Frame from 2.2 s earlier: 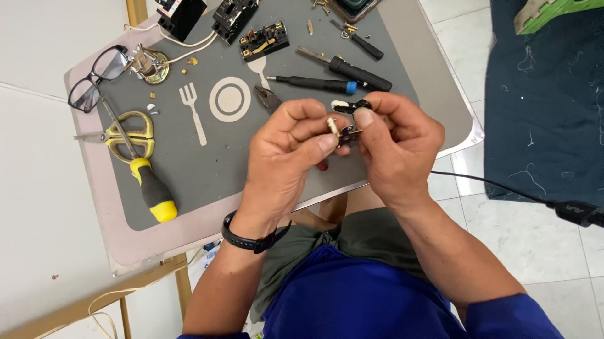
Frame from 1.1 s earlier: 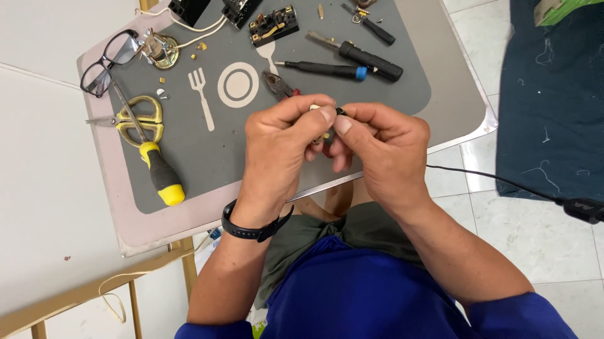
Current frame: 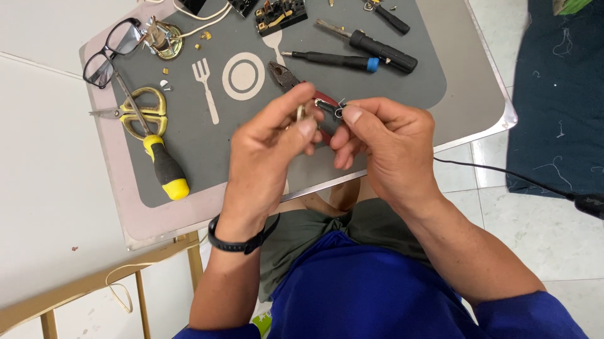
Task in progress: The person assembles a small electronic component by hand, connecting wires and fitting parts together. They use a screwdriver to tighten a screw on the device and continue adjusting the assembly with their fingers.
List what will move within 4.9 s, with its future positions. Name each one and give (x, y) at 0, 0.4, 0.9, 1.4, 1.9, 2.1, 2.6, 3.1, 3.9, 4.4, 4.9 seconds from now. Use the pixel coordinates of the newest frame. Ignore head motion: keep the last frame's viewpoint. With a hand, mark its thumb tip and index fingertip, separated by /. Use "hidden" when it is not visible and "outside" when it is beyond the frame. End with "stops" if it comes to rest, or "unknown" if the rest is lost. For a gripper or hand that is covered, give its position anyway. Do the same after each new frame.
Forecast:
brass and white switch mechanism: (301, 115) (320, 142) (322, 148) (324, 146) (326, 153) (329, 157) (321, 153) (317, 157) stops
black switch lever with white tip: (329, 108) (334, 117) (326, 128) (322, 133) (320, 142) (317, 139) (314, 139) (311, 143) (318, 139) (320, 145) (319, 140)
left hand: (311, 127)/(309, 87) (327, 152)/(318, 122) (325, 160)/(315, 143) (325, 152)/(308, 147) (324, 159)/(300, 129) (321, 159)/(308, 127) (318, 158)/(317, 135) (312, 163)/(313, 137) (305, 134)/(320, 141) (309, 134)/(312, 154) (303, 134)/(315, 130)
right hand: (348, 109)/(338, 118) (354, 121)/(343, 119) (349, 130)/(337, 133) (345, 135)/(336, 134) (341, 144)/(331, 141) (349, 148)/(328, 144) (325, 159)/(319, 148) (319, 153)/(316, 146) (316, 147)/(312, 146) (319, 151)/(317, 153) (322, 145)/(318, 148)

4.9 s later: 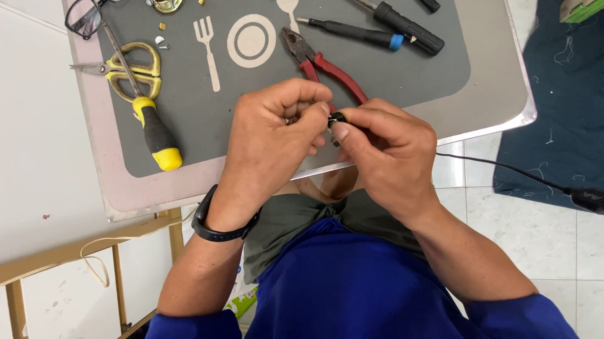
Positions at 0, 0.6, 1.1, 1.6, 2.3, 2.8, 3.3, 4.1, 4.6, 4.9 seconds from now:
brass and white switch mechanism: (334, 137) (338, 134) (347, 129) (361, 124) (349, 153) (357, 142) (355, 135) (358, 128) (354, 130) (348, 131)
black switch lever with white tip: (336, 118) (335, 112) (334, 104) (346, 105) (332, 139) (339, 127) (339, 119) (352, 109) (346, 110) (343, 111)
left hand: (320, 109)/(333, 106) (321, 106)/(332, 92) (334, 106)/(341, 77) (338, 119)/(351, 88) (322, 150)/(342, 144) (337, 135)/(365, 112) (332, 121)/(342, 119) (314, 99)/(326, 122) (327, 101)/(319, 124) (320, 116)/(315, 132)
right hand: (338, 123)/(334, 126) (341, 118)/(335, 116) (352, 107)/(343, 119) (364, 98)/(359, 107) (343, 131)/(342, 136) (354, 121)/(350, 123) (354, 115)/(352, 116) (358, 106)/(354, 112) (353, 109)/(351, 112) (348, 112)/(345, 115)

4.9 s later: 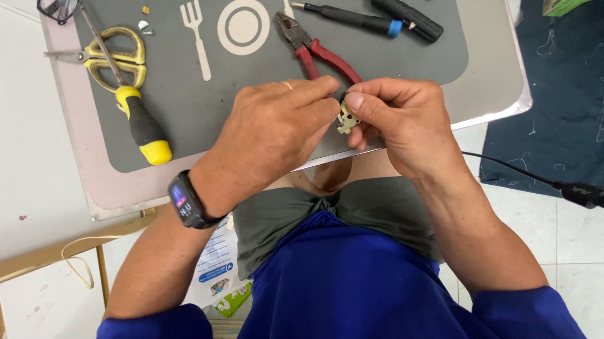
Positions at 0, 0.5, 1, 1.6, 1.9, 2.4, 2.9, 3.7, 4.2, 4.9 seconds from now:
brass and white switch mechanism: (347, 118) (348, 119) (344, 127) (345, 122) (345, 119) (346, 115) (341, 89) (321, 70) (319, 70) (314, 75)
black switch lever with white tip: (343, 96) (340, 102) (338, 107) (334, 115) (344, 113) (353, 98) (358, 66) (332, 49) (336, 50) (327, 53)
left hand: (319, 101)/(314, 118) (325, 107)/(329, 120) (319, 123)/(330, 130) (324, 128)/(333, 123) (320, 122)/(321, 141) (338, 141)/(325, 103) (335, 104)/(333, 79) (316, 83)/(312, 66) (319, 87)/(312, 52) (314, 93)/(307, 68)
right hand: (347, 98)/(343, 101) (352, 103)/(346, 103) (349, 111)/(343, 102) (332, 122)/(341, 110) (347, 120)/(332, 113) (355, 106)/(348, 97) (356, 86)/(349, 70) (341, 61)/(340, 58) (347, 59)/(339, 57) (335, 71)/(345, 61)

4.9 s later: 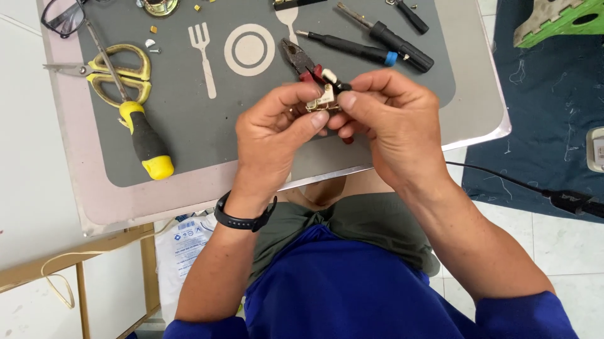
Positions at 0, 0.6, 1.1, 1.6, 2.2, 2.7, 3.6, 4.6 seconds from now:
brass and white switch mechanism: (323, 101) (322, 105) (326, 118) (319, 126) (281, 134) (247, 131) (270, 146) (276, 157)
black switch lever with white tip: (335, 82) (337, 89) (345, 95) (343, 94) (310, 73) (279, 103) stops
left hand: (322, 117)/(317, 94) (322, 123)/(317, 100) (331, 136)/(327, 109) (331, 138)/(325, 127) (289, 129)/(288, 134) (250, 130)/(253, 136) (285, 158)/(278, 156) (294, 170)/(284, 174)
right hand: (341, 98)/(351, 90) (344, 107)/(356, 98) (355, 113)/(364, 103) (355, 113)/(359, 103) (319, 87)/(323, 89) (283, 110)/(277, 103) (289, 139)/(285, 146) (290, 163)/(290, 158)

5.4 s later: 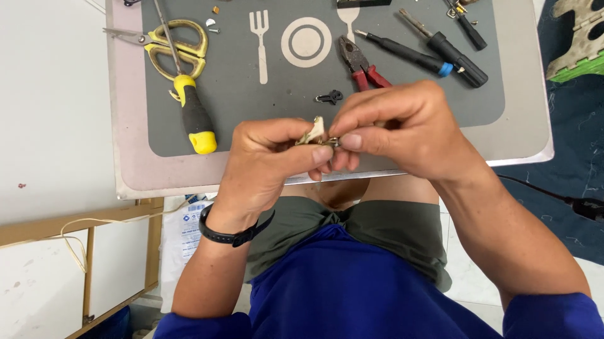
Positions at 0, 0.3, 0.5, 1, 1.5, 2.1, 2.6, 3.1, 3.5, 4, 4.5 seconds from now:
brass and white switch mechanism: (316, 136) (315, 144) (316, 147) (313, 153) (322, 122) (336, 126) (337, 120) (333, 112) (320, 96) (297, 97) (275, 86)
left hand: (329, 151)/(330, 152) (329, 146)/(325, 141) (326, 145)/(323, 133) (328, 150)/(326, 151) (326, 136)/(330, 130) (346, 135)/(344, 125) (344, 125)/(345, 118) (340, 125)/(342, 110) (329, 101)/(329, 94) (299, 98)/(297, 89) (280, 82)/(274, 79)
right hand: (341, 144)/(332, 136) (342, 149)/(329, 131) (334, 154)/(332, 133) (333, 158)/(333, 138) (338, 126)/(338, 128) (355, 125)/(355, 133) (361, 115)/(347, 122) (357, 110)/(348, 119) (341, 88)/(334, 96) (315, 85)/(316, 101) (306, 74)/(294, 91)

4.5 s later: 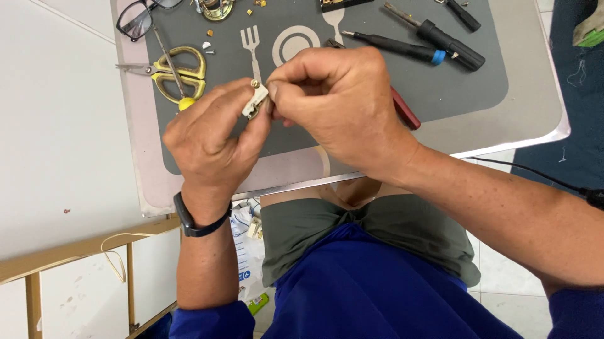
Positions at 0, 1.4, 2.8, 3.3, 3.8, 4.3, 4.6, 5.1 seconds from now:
brass and white switch mechanism: (255, 100) (243, 140) (277, 142) (277, 144) (277, 145) (281, 152) (275, 150) (280, 148)
black switch lever with white tip: hidden (317, 99) (296, 121) (294, 123) (301, 120) (294, 120) (287, 134) (288, 139)
left hand: (262, 94)/(256, 93) (258, 139)/(254, 145) (298, 150)/(292, 146) (297, 151)/(293, 152) (296, 151)/(294, 149) (299, 154)/(292, 157) (293, 154)/(289, 159) (291, 156)/(289, 165)
right hand: (279, 86)/(269, 104) (331, 98)/(331, 105) (304, 93)/(304, 101) (296, 100)/(306, 95) (303, 90)/(316, 99) (311, 110)/(301, 93) (298, 129)/(292, 107) (292, 133)/(289, 115)

